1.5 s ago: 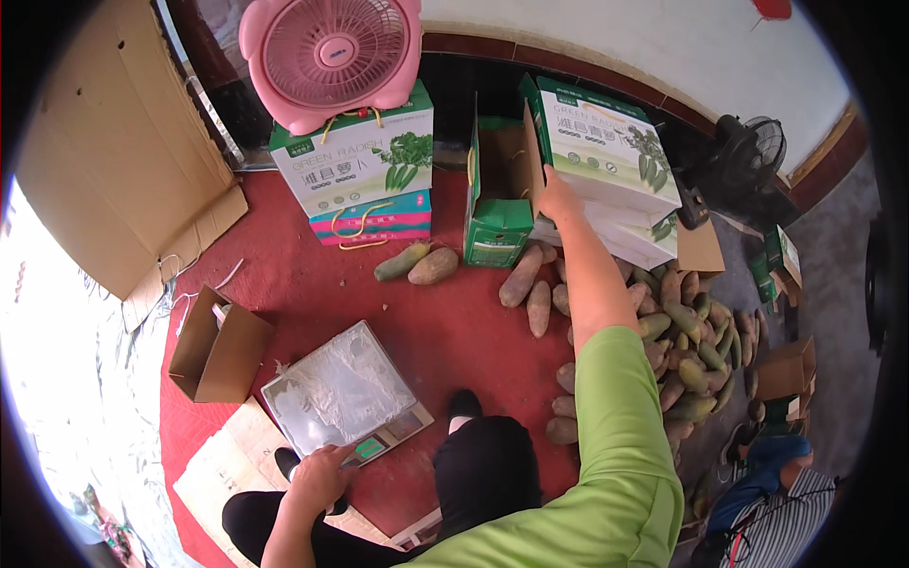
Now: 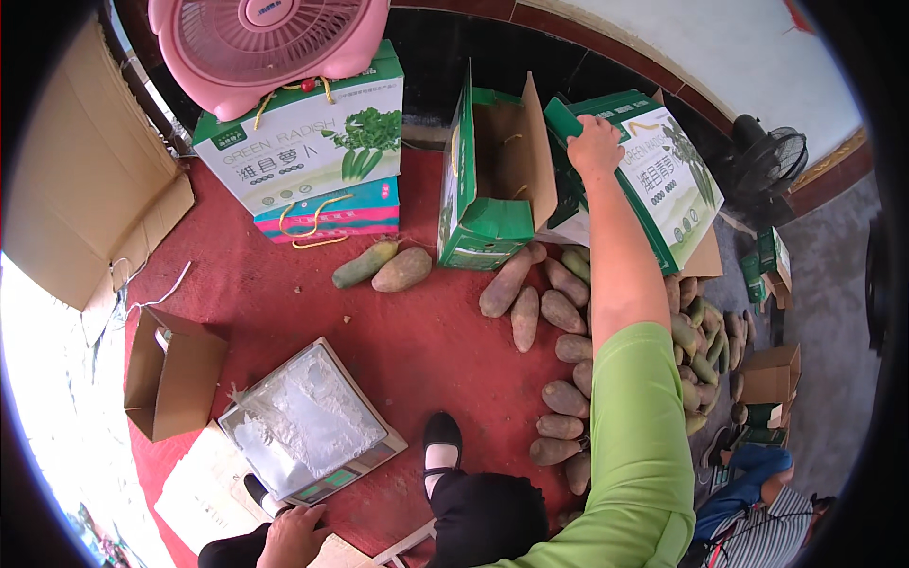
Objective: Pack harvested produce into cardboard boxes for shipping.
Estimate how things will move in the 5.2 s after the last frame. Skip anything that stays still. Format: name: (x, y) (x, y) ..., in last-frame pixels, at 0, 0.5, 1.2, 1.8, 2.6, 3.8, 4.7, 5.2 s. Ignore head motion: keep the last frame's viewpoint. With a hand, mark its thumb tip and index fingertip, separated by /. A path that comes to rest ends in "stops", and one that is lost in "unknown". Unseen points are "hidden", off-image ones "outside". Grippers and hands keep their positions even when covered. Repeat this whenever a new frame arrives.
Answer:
green and white cardboard box: (646, 177) (663, 206) (672, 338) (363, 441) (264, 514) (301, 532) (229, 507) (276, 513)
left hand: (332, 533)/(324, 511) (334, 538)/(326, 515) (323, 528)/(313, 504) (288, 558)/(285, 512) (199, 515)/(223, 480) (186, 566)/(178, 532) (248, 557)/(220, 535) (249, 544)/(246, 529)
right hand: (574, 138)/(582, 121) (644, 198)/(650, 194) (831, 306)/(830, 291) unknown

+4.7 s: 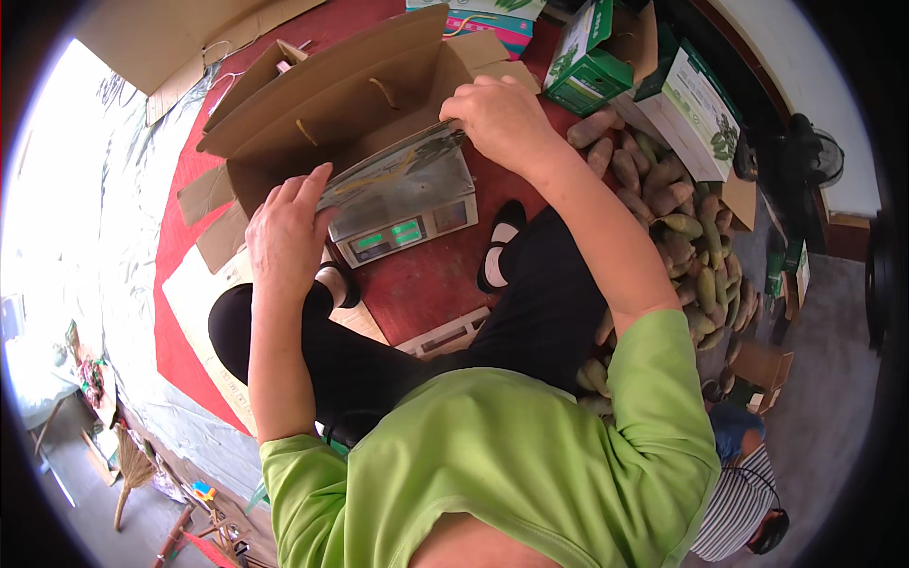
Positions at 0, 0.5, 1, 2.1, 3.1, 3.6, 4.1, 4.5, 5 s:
green and white cardboard box: (348, 149) (416, 146) (412, 151) (398, 151) (373, 145) (394, 152) (414, 147) (405, 143) (408, 137)
large brown radish: hidden hidden (556, 366) (598, 278) (352, 200) (395, 159) stops
left hand: (332, 213)/(324, 168) (347, 192)/(351, 178) (338, 188)/(343, 171) (348, 221)/(360, 196) (366, 230)/(371, 209) (345, 218)/(358, 197) (325, 203)/(336, 185) (320, 193)/(322, 180) (317, 201)/(325, 183)
right hand: (461, 119)/(452, 119) (507, 151)/(498, 144) (586, 299)/(588, 290) (585, 300)/(610, 270) (389, 214)/(362, 185) (392, 104)/(372, 74) (578, 323)/(575, 320) (557, 370)/(562, 366) (609, 373)/(611, 387)

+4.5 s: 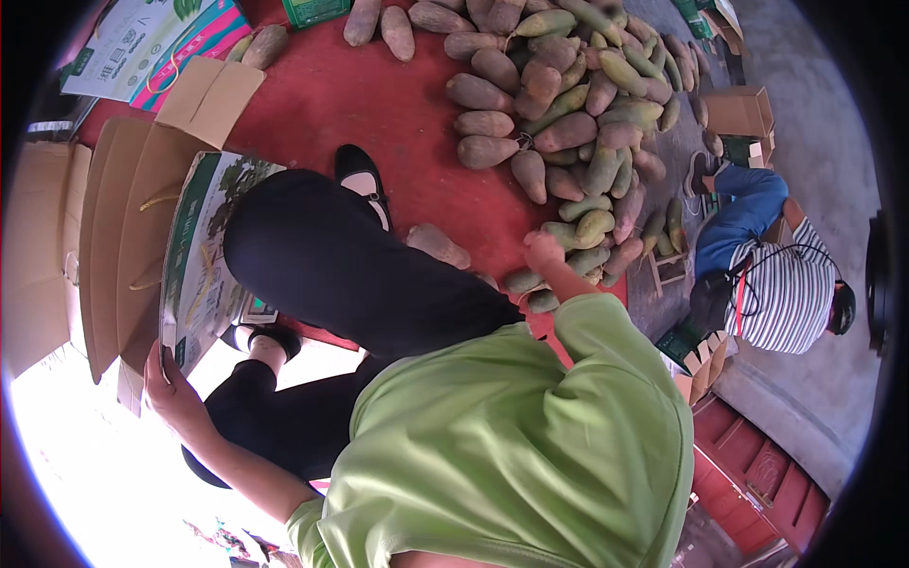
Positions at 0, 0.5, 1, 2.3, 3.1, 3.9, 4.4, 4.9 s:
green and white cardboard box: (178, 241) (173, 238) (165, 239) (160, 265) (174, 235) (181, 233) (161, 259) (151, 277)
short green radish: (594, 226) (594, 224) (585, 221) (202, 263) stops
brown soil-covered radish: (487, 151) (487, 151) (487, 151) (487, 151) (487, 151) (501, 153) (474, 148) (394, 27)
left hand: (163, 352)/(158, 339) (166, 359)/(159, 343) (176, 358)/(168, 334) (182, 358)/(177, 329) (165, 350)/(162, 329) (172, 367)/(165, 346) (186, 365)/(173, 338) (193, 358)/(177, 331)
right hand: (524, 253)/(527, 245) (582, 216)/(596, 226) (580, 215)/(578, 220) (155, 291)/(127, 269) (528, 211)/(528, 203) (480, 175)/(471, 161) (473, 168)/(470, 135) (436, 30)/outside

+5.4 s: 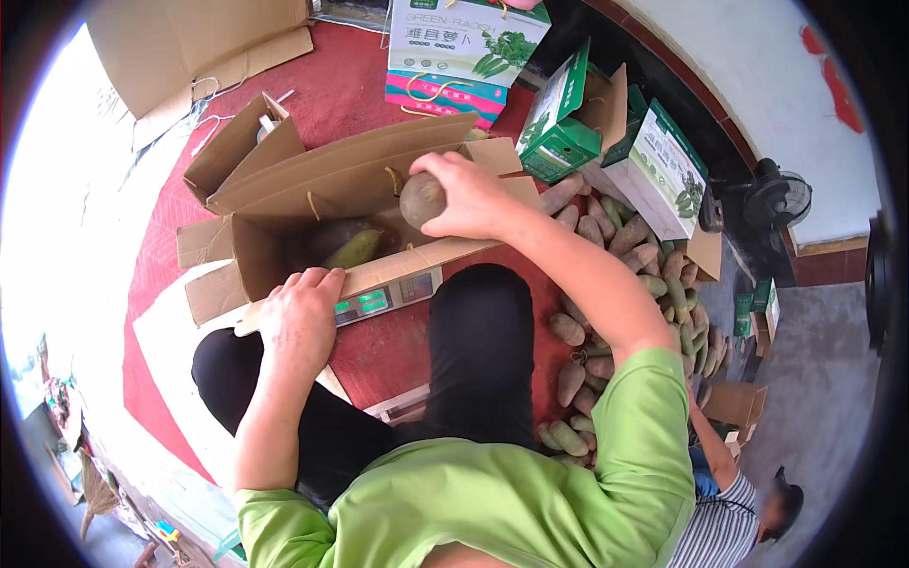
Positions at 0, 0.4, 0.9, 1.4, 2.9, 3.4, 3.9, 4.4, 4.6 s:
green and white cardboard box: (348, 220) (369, 219) (395, 209) (382, 205) (367, 218) (389, 209) (414, 213) (411, 205) (404, 206)
brown soil-covered radish: (605, 392) (605, 392) (605, 392) (598, 384) (480, 173) hidden hidden hidden hidden
brown tapered radish: (571, 381) (571, 381) (571, 381) (571, 381) (571, 381) (571, 381) (571, 381) (562, 376) (549, 382)
left hand: (328, 298)/(336, 274) (311, 290)/(324, 268) (299, 269)/(311, 251) (290, 265)/(293, 251) (356, 307)/(367, 271) (327, 294)/(348, 261) (330, 271)/(344, 243) (329, 268)/(335, 250) (331, 279)/(339, 261)
right hand: (428, 217)/(418, 163) (451, 201)/(454, 156) (544, 389)/(545, 385) (574, 394)/(587, 391) (493, 207)/(478, 142) (545, 233)/(547, 216) (511, 396)/(511, 391) (554, 383)/(566, 369) (542, 389)/(552, 371)

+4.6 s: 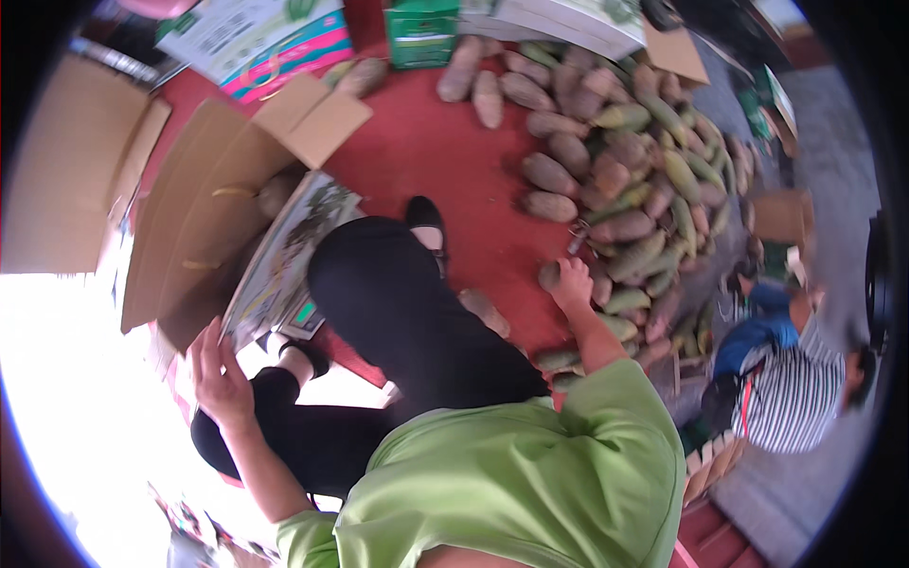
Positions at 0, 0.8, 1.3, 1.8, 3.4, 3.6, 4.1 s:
green and white cardboard box: (241, 227) (243, 247) (236, 254) (233, 228) (235, 227) (236, 244) (246, 238)
brown tapered radish: (555, 275) (540, 243) (258, 116) hidden hidden hidden (213, 311)
long gray-green radish: (636, 257) (636, 257) hidden hidden (635, 254) (637, 254) (613, 246)
left hand: (221, 336)/(215, 320) (258, 348)/(235, 329) (261, 347)/(236, 325) (245, 347)/(229, 326) (197, 338)/(190, 320) (207, 351)/(200, 335) (245, 343)/(225, 330)
right hand: (556, 284)/(559, 259) (533, 258)/(544, 222) (287, 156)/(262, 18) (201, 299)/(191, 292) (617, 267)/(632, 273) (623, 253)/(632, 259) (605, 246)/(609, 251)

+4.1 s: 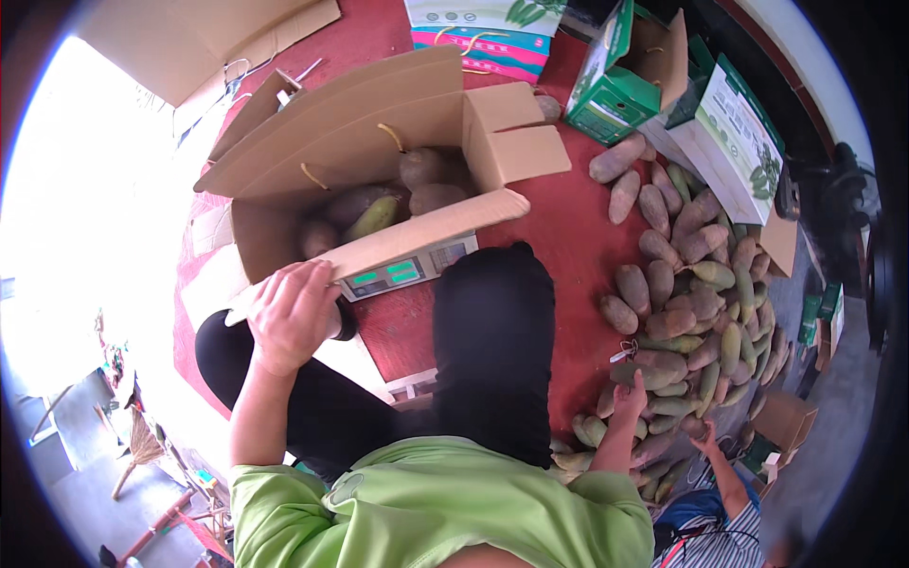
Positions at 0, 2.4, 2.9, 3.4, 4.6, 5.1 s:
long gray-green radish: (646, 373) hidden hidden hidden (360, 184) (360, 184)
long light green radish: (615, 437) (615, 437) (613, 447) (590, 433) (450, 124) (324, 219)
right hand: (639, 370)/(638, 375) (580, 411)/(587, 405) (583, 423)/(585, 417) (599, 429)/(605, 417) (652, 125)/(654, 56) (451, 128)/(459, 86)

